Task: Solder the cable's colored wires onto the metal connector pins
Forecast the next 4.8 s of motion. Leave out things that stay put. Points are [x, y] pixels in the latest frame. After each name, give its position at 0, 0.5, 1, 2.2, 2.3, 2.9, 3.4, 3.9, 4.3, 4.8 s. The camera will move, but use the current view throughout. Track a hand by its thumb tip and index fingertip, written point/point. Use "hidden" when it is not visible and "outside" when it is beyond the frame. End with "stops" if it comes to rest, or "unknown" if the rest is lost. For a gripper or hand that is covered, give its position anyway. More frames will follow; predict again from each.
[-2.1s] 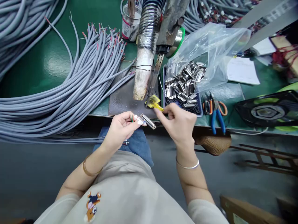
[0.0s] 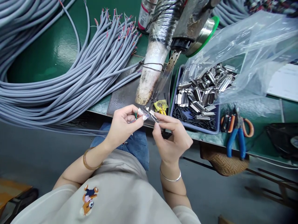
metal multi-pin connector: [150, 115] [149, 114] [149, 114] [149, 115] [151, 117] [145, 128] [145, 122] [151, 130] [153, 131] [139, 136]
gray cable with colored wires: [133, 116] [133, 118] [133, 118] [133, 120] [133, 123] [131, 125] [131, 129] [136, 138] [137, 132] [116, 140]
thin silver solder wire: [164, 100] [164, 99] [165, 100] [165, 101] [165, 102] [166, 104] [169, 116] [168, 106] [167, 108] [171, 115]
left hand: [149, 120]/[141, 119] [146, 118]/[142, 119] [147, 116]/[144, 118] [145, 118]/[143, 120] [147, 121]/[145, 122] [144, 127]/[135, 128] [142, 131]/[138, 126] [149, 140]/[148, 137] [153, 138]/[146, 133] [122, 143]/[117, 141]
right hand: [155, 124]/[156, 127] [153, 123]/[153, 127] [152, 123]/[152, 126] [150, 125]/[150, 128] [152, 126]/[153, 130] [153, 125]/[159, 130] [182, 139]/[182, 139] [150, 130]/[148, 132] [158, 129]/[154, 128] [187, 143]/[192, 136]

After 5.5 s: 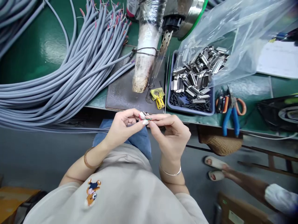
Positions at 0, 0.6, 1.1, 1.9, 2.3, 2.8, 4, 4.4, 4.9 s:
metal multi-pin connector: [148, 116] [150, 111] [146, 104] [146, 103] [146, 102] [146, 101] [145, 102] [146, 101] [147, 99]
gray cable with colored wires: [136, 121] [133, 118] [132, 110] [131, 109] [132, 109] [132, 108] [132, 109] [132, 108] [132, 106]
thin silver solder wire: [165, 92] [159, 84] [157, 87] [157, 87] [157, 88] [157, 87] [157, 86] stops
left hand: [154, 127]/[144, 122] [146, 118]/[142, 118] [144, 109]/[139, 111] [142, 108]/[137, 110] [145, 108]/[138, 109] [143, 107]/[137, 107] [147, 109]/[137, 110] [146, 107]/[137, 107] [145, 104]/[138, 104]
right hand: [148, 122]/[152, 128] [152, 118]/[154, 119] [151, 114]/[152, 118] [149, 112]/[151, 115] [151, 111]/[153, 114] [150, 110]/[152, 112] [150, 111]/[150, 111] [150, 110]/[152, 112] [149, 108]/[151, 110]

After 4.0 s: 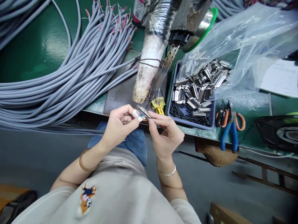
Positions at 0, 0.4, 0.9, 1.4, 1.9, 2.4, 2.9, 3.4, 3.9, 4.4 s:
right hand: [149, 121]/[149, 122] [150, 120]/[151, 124] [149, 118]/[151, 121] [148, 119]/[150, 122] [149, 116]/[150, 119] [148, 118]/[151, 121] [149, 116]/[151, 120] [148, 117]/[149, 120] [148, 114]/[149, 118] [147, 118]/[149, 124]

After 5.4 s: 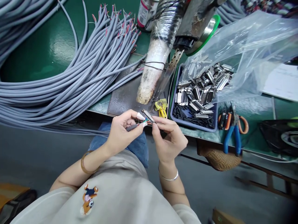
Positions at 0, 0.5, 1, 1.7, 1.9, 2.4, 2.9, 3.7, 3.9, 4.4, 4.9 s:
metal multi-pin connector: [148, 116] [149, 111] [152, 114] [149, 113] [149, 112] [150, 110] [149, 112] [145, 118] [148, 118] [148, 125] [146, 114]
gray cable with colored wires: [134, 126] [133, 118] [136, 120] [135, 118] [135, 117] [135, 115] [135, 116] [132, 128] [132, 129] [132, 122] [132, 124]
left hand: [147, 124]/[142, 122] [148, 116]/[140, 116] [152, 121]/[143, 119] [152, 121]/[141, 119] [154, 117]/[142, 117] [156, 113]/[142, 114] [152, 115]/[141, 116] [145, 126]/[145, 123] [144, 128]/[146, 129] [147, 121]/[138, 121] [144, 121]/[143, 123]
right hand: [152, 125]/[153, 128] [151, 120]/[154, 123] [161, 119]/[162, 119] [153, 123]/[155, 126] [152, 120]/[154, 123] [152, 117]/[153, 120] [150, 119]/[152, 124] [151, 128]/[152, 132] [148, 127]/[150, 132] [153, 129]/[156, 132] [151, 123]/[151, 126]

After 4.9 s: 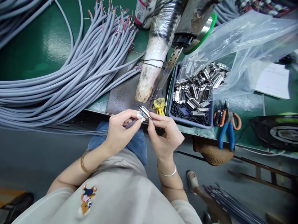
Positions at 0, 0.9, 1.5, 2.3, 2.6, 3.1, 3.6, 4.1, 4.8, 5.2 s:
metal multi-pin connector: [145, 112] [150, 108] [148, 111] [147, 114] [145, 108] stops
gray cable with colored wires: [131, 123] [133, 115] [132, 119] [132, 122] [132, 120] stops
left hand: [143, 120]/[142, 121] [144, 112]/[143, 115] [143, 117]/[142, 119] [143, 119]/[141, 120] [142, 115]/[142, 116] [144, 112]/[144, 113] [142, 113]/[142, 114] [143, 113]/[142, 113] [142, 113]/[143, 113] [142, 114]/[144, 116]
right hand: [150, 122]/[150, 124] [151, 114]/[152, 116] [150, 120]/[153, 122] [151, 126]/[154, 128] [149, 117]/[150, 120] [150, 115]/[151, 117] [149, 115]/[151, 118] [150, 114]/[151, 117] [150, 114]/[151, 118] [149, 118]/[150, 122]

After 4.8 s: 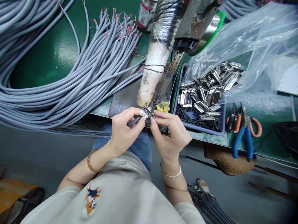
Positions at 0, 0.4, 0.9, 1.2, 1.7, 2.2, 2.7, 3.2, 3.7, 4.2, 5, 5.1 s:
metal multi-pin connector: [149, 113] [148, 114] [155, 130] [158, 133] [148, 125] [147, 125] [148, 124] [149, 115] stops
gray cable with colored wires: [134, 122] [133, 123] [136, 129] [136, 133] [132, 131] [134, 132] [132, 131] [133, 123] stops
thin silver solder wire: [167, 96] [167, 98] [169, 101] [170, 103] [177, 113] [168, 103] [169, 102] [169, 98] [169, 96] stops
left hand: [144, 117]/[145, 118] [143, 119]/[145, 120] [155, 134]/[145, 131] [150, 139]/[147, 137] [145, 137]/[142, 133] [149, 139]/[143, 133] [148, 135]/[139, 130] [146, 120]/[141, 121] [147, 117]/[142, 119] [147, 118]/[143, 121] [145, 118]/[145, 120] [145, 119]/[144, 121]
right hand: [152, 119]/[153, 123] [151, 122]/[151, 127] [151, 134]/[155, 138] [159, 127]/[163, 132] [177, 135]/[183, 129] [149, 134]/[150, 139] [152, 132]/[153, 134] [151, 124]/[152, 129] [152, 121]/[153, 124] [151, 123]/[153, 128] [151, 120]/[151, 121] [149, 121]/[151, 124]

